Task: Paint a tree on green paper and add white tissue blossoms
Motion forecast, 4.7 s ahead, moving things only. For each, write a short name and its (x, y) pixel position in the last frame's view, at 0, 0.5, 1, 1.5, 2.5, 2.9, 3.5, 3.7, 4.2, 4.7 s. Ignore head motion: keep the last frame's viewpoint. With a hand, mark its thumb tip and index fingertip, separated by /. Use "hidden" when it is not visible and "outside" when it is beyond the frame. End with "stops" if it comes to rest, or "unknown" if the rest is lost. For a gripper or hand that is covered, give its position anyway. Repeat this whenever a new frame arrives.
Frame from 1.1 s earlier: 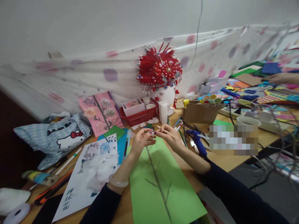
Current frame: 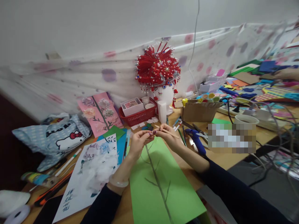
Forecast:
thin wooden stick: (165, 131) (165, 131) (170, 126) (170, 128) (169, 130) (171, 129) (173, 128) (172, 129) (173, 128) (165, 137)
small white tissue piece: (152, 133) (152, 134) (152, 133) (153, 137) (152, 138) (151, 139) (151, 139) (151, 139) (151, 139) hidden
small white tissue piece: hidden hidden hidden hidden hidden hidden hidden (109, 147) (126, 138) (148, 138)
left hand: (151, 133)/(151, 133) (154, 135)/(150, 130) (150, 135)/(152, 134) (150, 137)/(154, 139) (150, 138)/(153, 139) (136, 128)/(137, 128) (106, 144)/(106, 145) (111, 146)/(109, 147) (124, 140)/(123, 139) (149, 138)/(148, 137)
right hand: (155, 132)/(162, 131) (154, 132)/(162, 132) (161, 125)/(166, 126) (162, 126)/(165, 126) (160, 128)/(163, 128) (164, 122)/(162, 128) (163, 125)/(160, 124) (162, 125)/(159, 124) (162, 121)/(157, 124) (151, 137)/(154, 136)

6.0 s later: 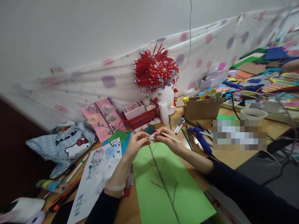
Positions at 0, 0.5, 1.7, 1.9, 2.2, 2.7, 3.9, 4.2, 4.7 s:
small white tissue piece: (152, 137) (151, 141) (153, 143) (153, 143) (154, 141) (154, 141) (152, 140) (154, 138) (154, 137)

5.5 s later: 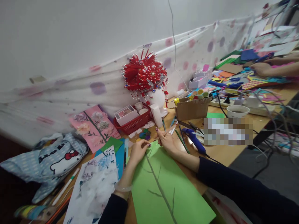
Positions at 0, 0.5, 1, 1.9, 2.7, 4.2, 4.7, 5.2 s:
thin wooden stick: (162, 136) (161, 137) (158, 139) (158, 138) (161, 136) (157, 140) (159, 139) (159, 147)
small white tissue piece: hidden hidden hidden hidden hidden (88, 167) (87, 154) (134, 149)
left hand: (148, 145)/(150, 145) (149, 145)/(150, 145) (148, 145)/(150, 144) (148, 145)/(150, 145) (114, 137)/(117, 136) (88, 169)/(86, 172) (85, 155)/(84, 152) (132, 151)/(131, 145)
right hand: (157, 129)/(157, 139) (153, 133)/(155, 141) (150, 137)/(154, 142) (149, 138)/(154, 143) (156, 130)/(158, 138) (153, 133)/(156, 141) (150, 134)/(149, 137) (146, 141)/(145, 149)

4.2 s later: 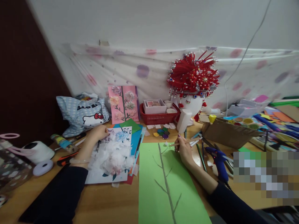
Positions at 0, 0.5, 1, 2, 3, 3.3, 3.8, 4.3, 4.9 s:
thin wooden stick: (180, 144) (184, 144) (184, 151) (183, 147) (184, 147) (184, 147) (181, 150) (182, 152) (183, 147)
small white tissue piece: (109, 133) (119, 122) (163, 140) (167, 140) (168, 140) (168, 140) (165, 145) (166, 147) (171, 145)
left hand: (108, 134)/(106, 135) (118, 122)/(117, 120) (161, 141)/(161, 135) (158, 137)/(163, 134) (168, 135)/(165, 140) (168, 139)/(164, 140) (165, 144)/(162, 144) (165, 144)/(165, 144) (170, 145)/(172, 143)
right hand: (179, 135)/(177, 144) (178, 135)/(172, 137) (175, 139)/(167, 145) (170, 142)/(169, 141) (173, 142)/(171, 139) (174, 142)/(171, 139) (168, 145)/(164, 148) (167, 146)/(163, 150) (175, 140)/(170, 145)

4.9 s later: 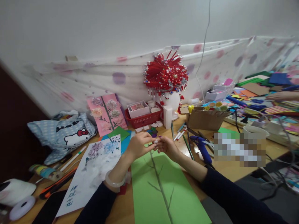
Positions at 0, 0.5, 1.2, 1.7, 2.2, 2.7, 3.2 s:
thin wooden stick: (167, 142) (171, 143) (169, 145) (171, 138) (167, 138) (164, 139) (164, 139)
small white tissue piece: (156, 143) (156, 136) (154, 138) (155, 145) stops
left hand: (155, 144)/(157, 141) (155, 139)/(154, 135) (153, 137)/(154, 136) (154, 147)/(157, 147) (154, 143)/(155, 141) stops
right hand: (159, 138)/(156, 143) (158, 138)/(153, 139) (157, 138)/(154, 142) (163, 132)/(163, 136) (162, 133)/(163, 139) (159, 138)/(162, 142) (159, 138)/(161, 142)

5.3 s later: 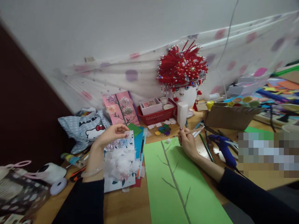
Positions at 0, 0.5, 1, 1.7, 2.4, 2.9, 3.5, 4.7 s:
thin wooden stick: hidden (183, 134) (183, 134) (185, 134) (183, 137) (177, 138) stops
small white tissue piece: hidden (141, 146) (136, 139) (172, 161) (168, 143) stops
left hand: (129, 137)/(129, 132) (139, 147)/(140, 145) (138, 141)/(134, 142) (169, 160)/(168, 159) (166, 146)/(167, 146) (167, 144)/(169, 144) (164, 144)/(166, 141) (139, 149)/(138, 147)

